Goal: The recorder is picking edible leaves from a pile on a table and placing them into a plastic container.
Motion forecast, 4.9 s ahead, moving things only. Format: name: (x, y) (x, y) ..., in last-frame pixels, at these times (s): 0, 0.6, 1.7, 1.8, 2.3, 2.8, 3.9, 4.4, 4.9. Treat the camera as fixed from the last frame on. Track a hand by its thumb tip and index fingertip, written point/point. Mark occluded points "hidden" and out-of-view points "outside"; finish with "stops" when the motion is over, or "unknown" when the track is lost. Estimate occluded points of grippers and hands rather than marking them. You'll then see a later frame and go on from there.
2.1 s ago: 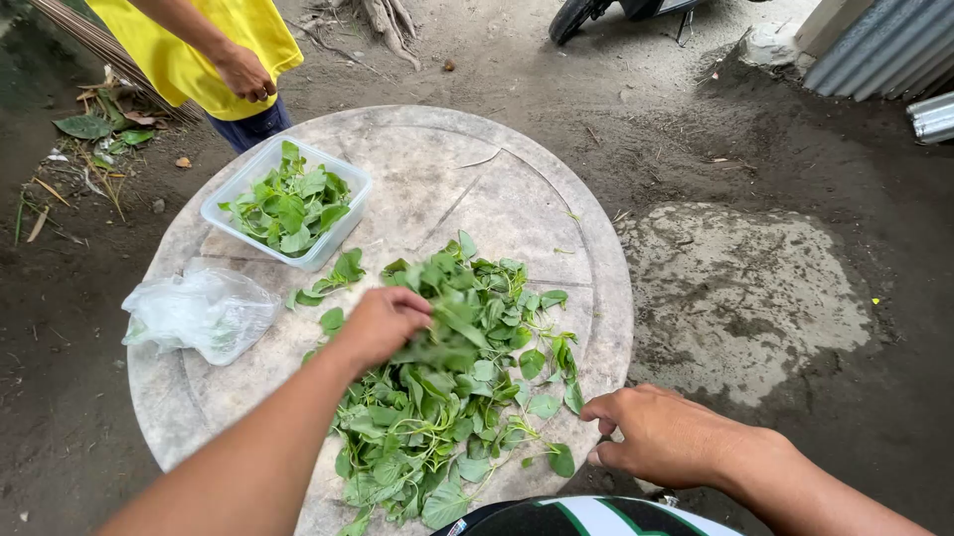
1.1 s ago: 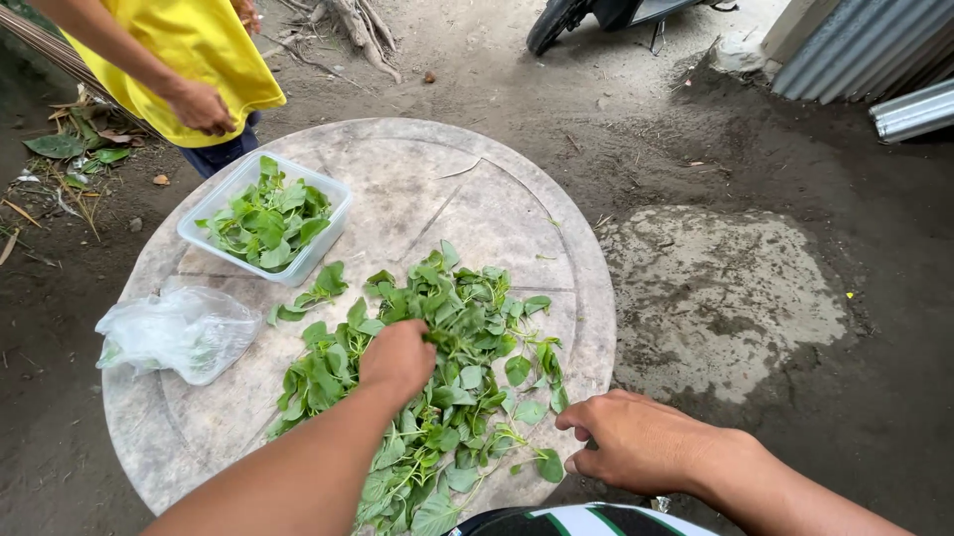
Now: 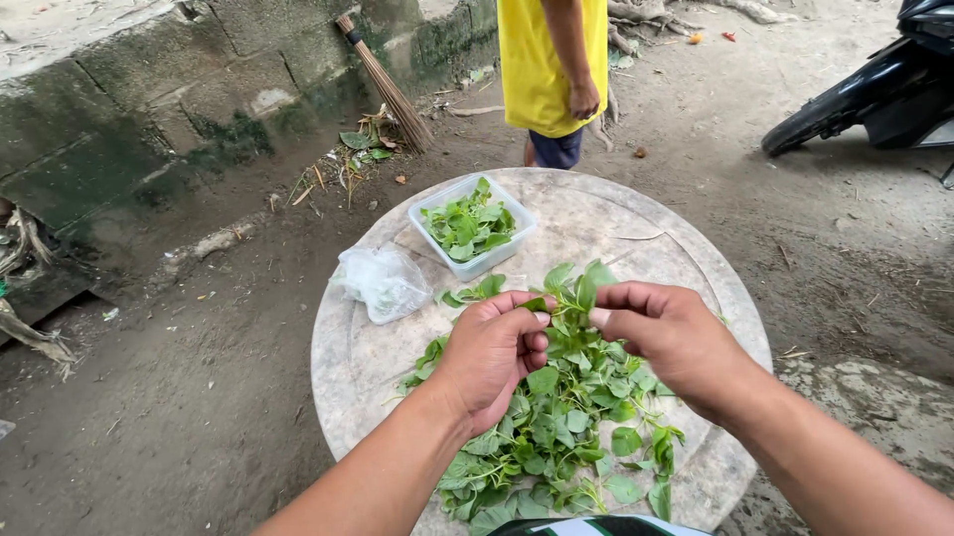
leafy sprig with long-stalked leaves: (574, 295) (620, 255) (621, 303) (623, 300) (637, 276) (636, 274) (649, 238) (653, 268) (682, 241)
left hand: (544, 319)/(552, 307) (536, 291)/(525, 281) (617, 274)/(605, 245) (628, 286)/(618, 246) (650, 260)/(621, 250) (660, 264)/(635, 248) (621, 251)/(610, 197) (636, 298)/(618, 209) (664, 251)/(615, 178)
right hand: (597, 321)/(583, 308) (625, 290)/(624, 277) (631, 256)/(617, 232) (633, 252)/(628, 226) (664, 246)/(651, 226) (677, 249)/(686, 238) (654, 234)/(676, 252) (663, 262)/(671, 277) (735, 206)/(773, 248)

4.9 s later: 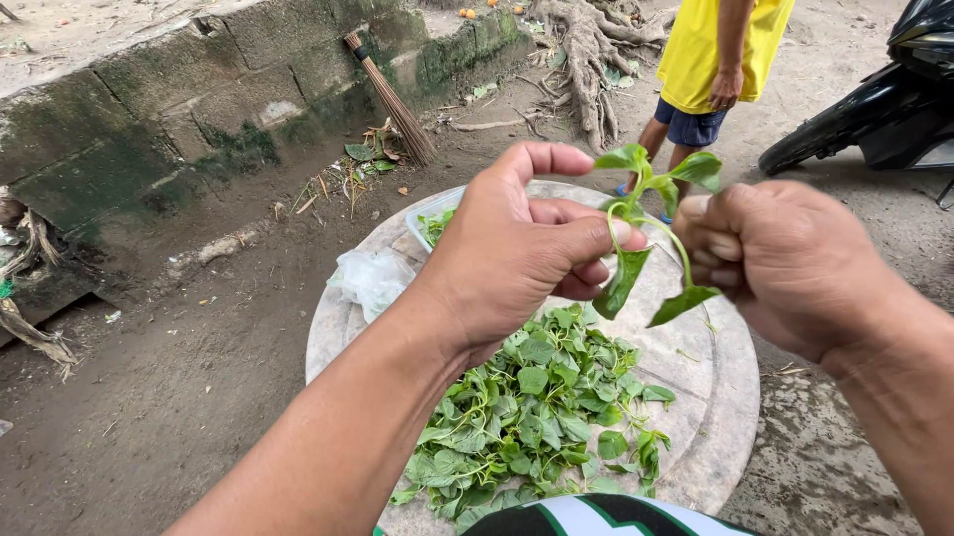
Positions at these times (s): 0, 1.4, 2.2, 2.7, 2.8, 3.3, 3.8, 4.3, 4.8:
leafy sprig with long-stalked leaves: (648, 231) (640, 191) (629, 240) (622, 248) (622, 264) (631, 271) (640, 268) (608, 232) (621, 243)
left hand: (629, 238)/(590, 174) (620, 196)/(615, 182) (608, 226)/(595, 206) (601, 213)/(615, 219) (605, 216)/(619, 225) (642, 189)/(630, 200) (636, 203)/(633, 203) (587, 185)/(589, 164) (621, 178)/(642, 187)
right hand: (702, 202)/(735, 241) (667, 178)/(662, 153) (662, 219)/(692, 257) (668, 206)/(641, 179) (665, 200)/(658, 187) (664, 196)/(666, 179) (668, 215)/(666, 208) (717, 140)/(709, 207) (671, 165)/(662, 173)

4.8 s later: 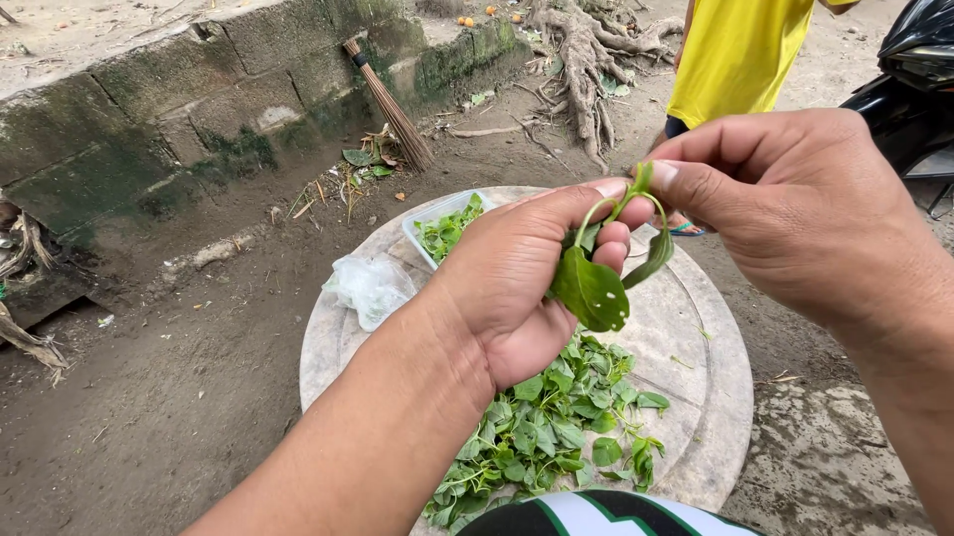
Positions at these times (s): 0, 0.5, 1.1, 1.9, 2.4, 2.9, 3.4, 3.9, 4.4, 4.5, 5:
leafy sprig with long-stalked leaves: (611, 246) (601, 228) (475, 200) hidden hidden hidden hidden hidden hidden hidden hidden
small sprig with round leaves: hidden hidden hidden hidden hidden (465, 384) (524, 332) (536, 333) (504, 325) (506, 328) (444, 283)
left hand: (610, 182)/(631, 192) (594, 197)/(590, 191) (481, 194)/(480, 189) (477, 382)/(483, 371) (456, 384)/(457, 365) (447, 396)/(464, 380) (506, 342)/(506, 342) (514, 366)/(502, 355) (476, 358)/(476, 347) (478, 360)/(481, 344) (436, 310)/(450, 312)
right hand: (659, 171)/(650, 179) (706, 176)/(695, 183) (790, 306)/(786, 313) (713, 372)/(720, 383) (649, 396)/(659, 399) (512, 448)/(528, 448) (518, 341)/(514, 363) (537, 339)/(542, 348) (504, 340)/(517, 338) (497, 345)/(512, 335) (494, 308)/(495, 299)

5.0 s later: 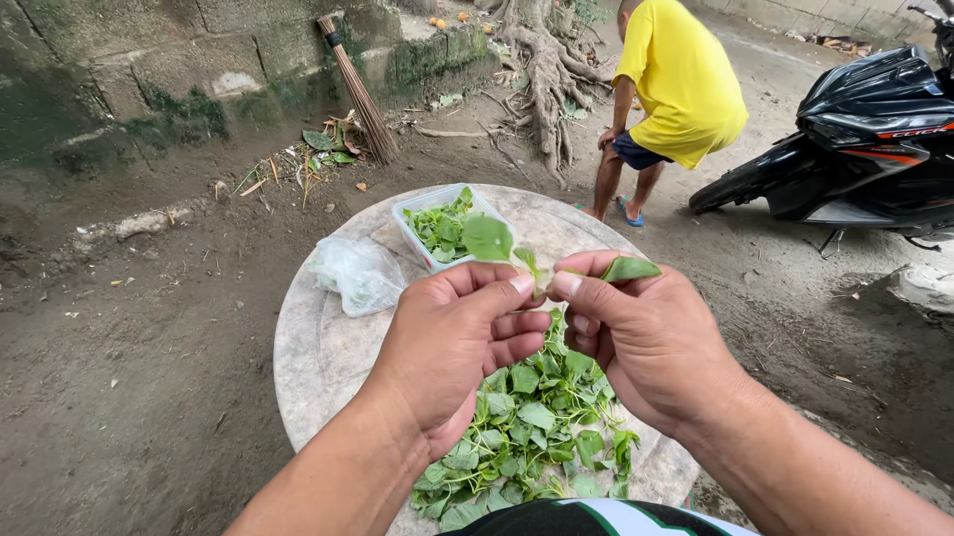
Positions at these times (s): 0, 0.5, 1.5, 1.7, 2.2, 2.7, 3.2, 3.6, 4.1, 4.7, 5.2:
small sprig with round leaves: (522, 256) (509, 238) (544, 294) (579, 307) (544, 247) (558, 280) (525, 252) (475, 217) hidden hidden hidden
leafy sprig with pale green shoot: hidden hidden hidden hidden hidden hidden hidden hidden (508, 286) (546, 262) (547, 263)
left hand: (520, 279)/(528, 284) (529, 258)/(529, 253) (564, 303)/(557, 280) (566, 303)/(554, 276) (573, 280)/(549, 260) (522, 265)/(520, 244) (492, 259)/(487, 242) (476, 223)/(469, 217) (481, 303)/(479, 293) (546, 278)/(544, 264) (552, 280)/(561, 274)
right hand: (568, 283)/(562, 277) (621, 235)/(678, 161) (594, 311)/(581, 289) (589, 317)/(584, 296) (629, 260)/(605, 250) (623, 258)/(630, 242) (653, 333)/(658, 320) (702, 363)/(699, 356) (652, 368)/(658, 367) (583, 296)/(572, 264) (596, 275)/(593, 267)

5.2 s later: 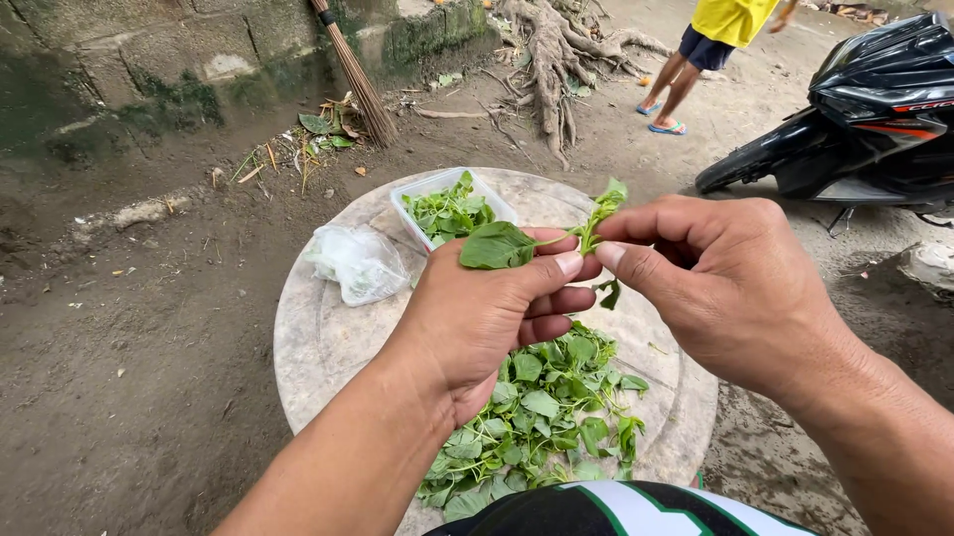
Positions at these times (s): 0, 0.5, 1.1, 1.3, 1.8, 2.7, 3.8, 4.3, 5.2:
leafy sprig with pale green shoot: (563, 238) (576, 240) (581, 223) (579, 213) (577, 219) (600, 244) (588, 248) (599, 278) (628, 256)
left hand: (570, 255)/(578, 249) (601, 257)/(597, 243) (592, 235)/(591, 223) (608, 246)/(605, 228) (590, 238)/(588, 218) (590, 247)/(599, 239) (606, 224)/(595, 208) (613, 252)/(594, 204) (620, 256)/(642, 203)
right hand: (615, 249)/(611, 241) (625, 250)/(619, 236) (625, 236)/(639, 223) (627, 235)/(634, 226) (656, 241)/(700, 288) (662, 234)/(685, 278) (610, 262)/(604, 275) (622, 253)/(615, 295) (662, 240)/(656, 256)

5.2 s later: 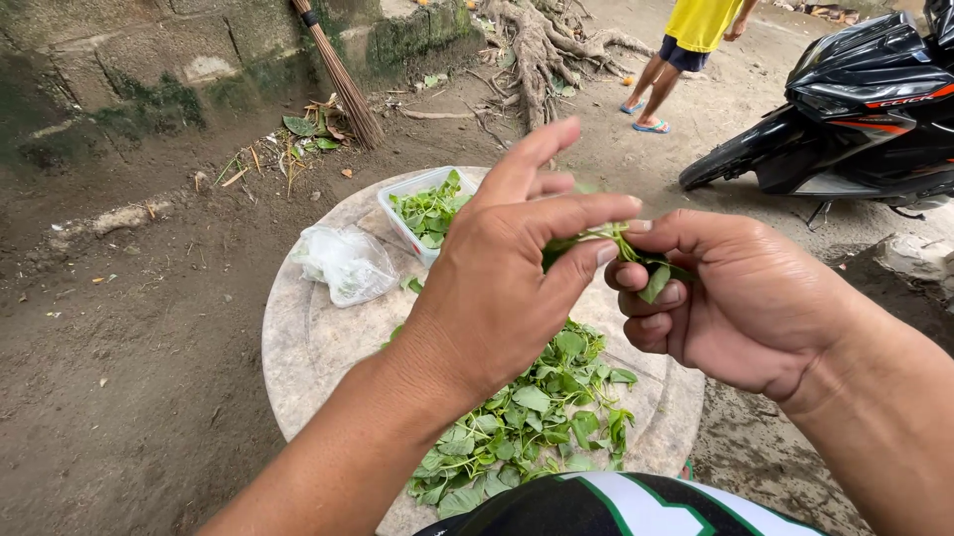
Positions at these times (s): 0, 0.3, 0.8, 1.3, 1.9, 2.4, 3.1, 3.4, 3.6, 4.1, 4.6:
leafy sprig with pale green shoot: (611, 246) (613, 263) (592, 255) (598, 246) (573, 236) (601, 262) (596, 245) (587, 231) (601, 204) (607, 224) (635, 236)
left hand: (602, 245)/(623, 193) (612, 256)/(621, 238) (599, 234)/(602, 232) (592, 223)/(594, 223) (555, 204)/(559, 205) (591, 233)/(619, 229) (587, 201)/(589, 216) (582, 190)/(584, 197) (592, 186)/(591, 188) (608, 199)/(610, 190) (632, 234)/(619, 218)
right hand: (644, 230)/(639, 245) (641, 237)/(633, 257) (620, 258)/(613, 229) (620, 249)/(622, 226) (665, 224)/(670, 279) (630, 216)/(608, 192) (643, 207)/(634, 158) (648, 207)/(643, 177) (658, 208)/(642, 194) (634, 211)/(633, 203) (663, 202)/(658, 217)

